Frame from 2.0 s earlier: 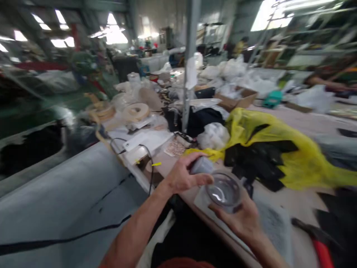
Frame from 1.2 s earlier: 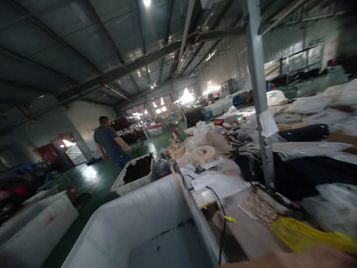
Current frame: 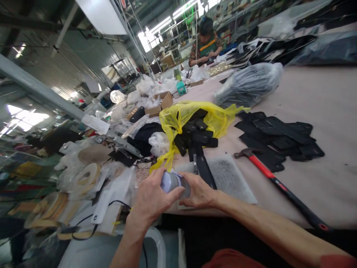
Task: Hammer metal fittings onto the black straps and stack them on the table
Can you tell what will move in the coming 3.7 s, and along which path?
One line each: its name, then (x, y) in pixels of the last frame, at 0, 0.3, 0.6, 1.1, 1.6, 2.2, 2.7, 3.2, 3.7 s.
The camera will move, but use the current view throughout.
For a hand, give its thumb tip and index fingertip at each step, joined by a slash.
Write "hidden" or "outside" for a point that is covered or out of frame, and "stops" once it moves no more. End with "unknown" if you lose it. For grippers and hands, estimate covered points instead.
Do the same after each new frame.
left hand: (179, 187)/(169, 171) (176, 198)/(172, 166) (174, 197)/(176, 170) (178, 178)/(168, 170) (176, 192)/(174, 166) (179, 198)/(179, 162) (178, 192)/(175, 160) (176, 191)/(170, 164) (176, 190)/(166, 168)

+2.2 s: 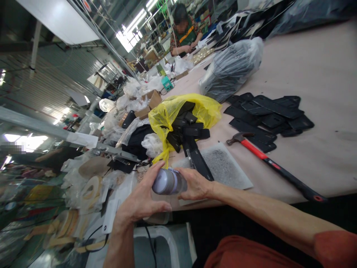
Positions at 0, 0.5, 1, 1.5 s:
gray-lavender bottle lid: (163, 182) (161, 183) (158, 184) (156, 186)
left hand: (170, 200)/(165, 164) (167, 195)/(160, 164) (166, 194)/(157, 168) (166, 193)/(154, 172)

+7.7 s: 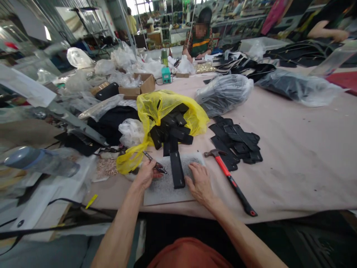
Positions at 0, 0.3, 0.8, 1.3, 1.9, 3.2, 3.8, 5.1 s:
metal punch tool: (155, 163) (158, 164) (163, 163) (163, 162) (164, 161) (169, 167) (176, 169) (191, 163)
black strap: (177, 170) (177, 170) (177, 165) (176, 162) (176, 162) hidden (177, 160) (168, 165)
left hand: (158, 160)/(158, 164) (166, 167)/(161, 162) (173, 169)/(169, 164) (171, 167)/(166, 160) (171, 166)/(167, 161) (176, 172)/(178, 168) (180, 174)/(182, 170) (125, 164)/(128, 163)
right hand: (188, 177)/(188, 167) (182, 185)/(181, 169) (181, 181)/(181, 166) stops

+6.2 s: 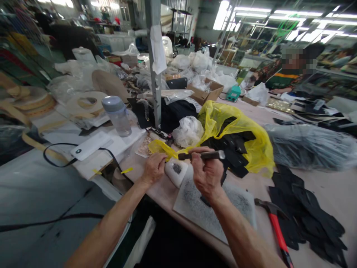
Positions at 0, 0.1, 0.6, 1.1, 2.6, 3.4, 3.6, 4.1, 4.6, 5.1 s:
metal punch tool: (202, 156) (184, 163) (184, 160) (183, 159) (193, 155) (201, 176) (201, 195) (207, 199) (199, 187) (220, 180)
black strap: (215, 186) (215, 186) (215, 186) (215, 186) (215, 186) (215, 186) (215, 186) (215, 186) (220, 185) (233, 191)
left hand: (165, 159)/(170, 157) (169, 158)/(175, 155) (176, 162)/(176, 154) (176, 183)/(171, 156) (177, 179)/(173, 158) (175, 174)/(170, 155) (188, 186)/(185, 177) (214, 201)/(207, 195) (204, 191)/(198, 183) (229, 188)/(219, 174)
right hand: (190, 156)/(188, 154) (182, 161)/(180, 161) (183, 156)/(181, 158) (180, 161)/(178, 160) (183, 159)/(180, 158) (199, 176)/(197, 183) (202, 204)/(203, 210) (227, 213)/(223, 202) (208, 205)/(210, 188) (231, 212)/(233, 196)

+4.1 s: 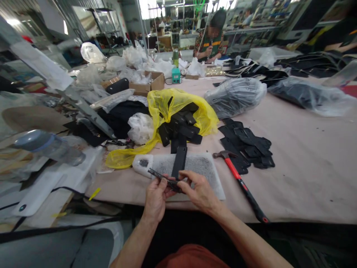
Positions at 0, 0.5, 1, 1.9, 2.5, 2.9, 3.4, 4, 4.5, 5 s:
metal punch tool: (164, 179) (159, 173) (171, 158) (178, 157) (182, 158) (187, 160) stops
black strap: (179, 163) (180, 161) (190, 160) (192, 156) (195, 155) (197, 154) (203, 152) (203, 152) (203, 152) (199, 154)
left hand: (166, 178)/(166, 176) (162, 173)/(158, 170) (178, 161)/(171, 153) (187, 161)/(184, 157) (190, 163)/(190, 160) (191, 165)/(193, 163) stops
right hand: (182, 180)/(178, 174) (174, 183)/(171, 168) (194, 177)/(191, 164) (193, 174)/(196, 162) (193, 173)/(196, 161) (194, 173)/(196, 162) (209, 169)/(208, 160) (194, 153)/(191, 156) (221, 160)/(218, 155) (203, 164)/(195, 157)

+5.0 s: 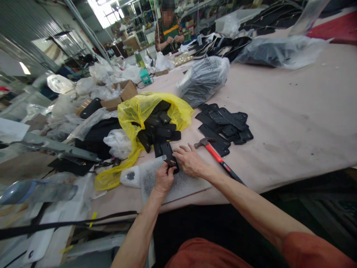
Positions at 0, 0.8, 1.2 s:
right hand: (181, 162)/(173, 157) (217, 163)/(218, 158) (216, 164)/(218, 163)

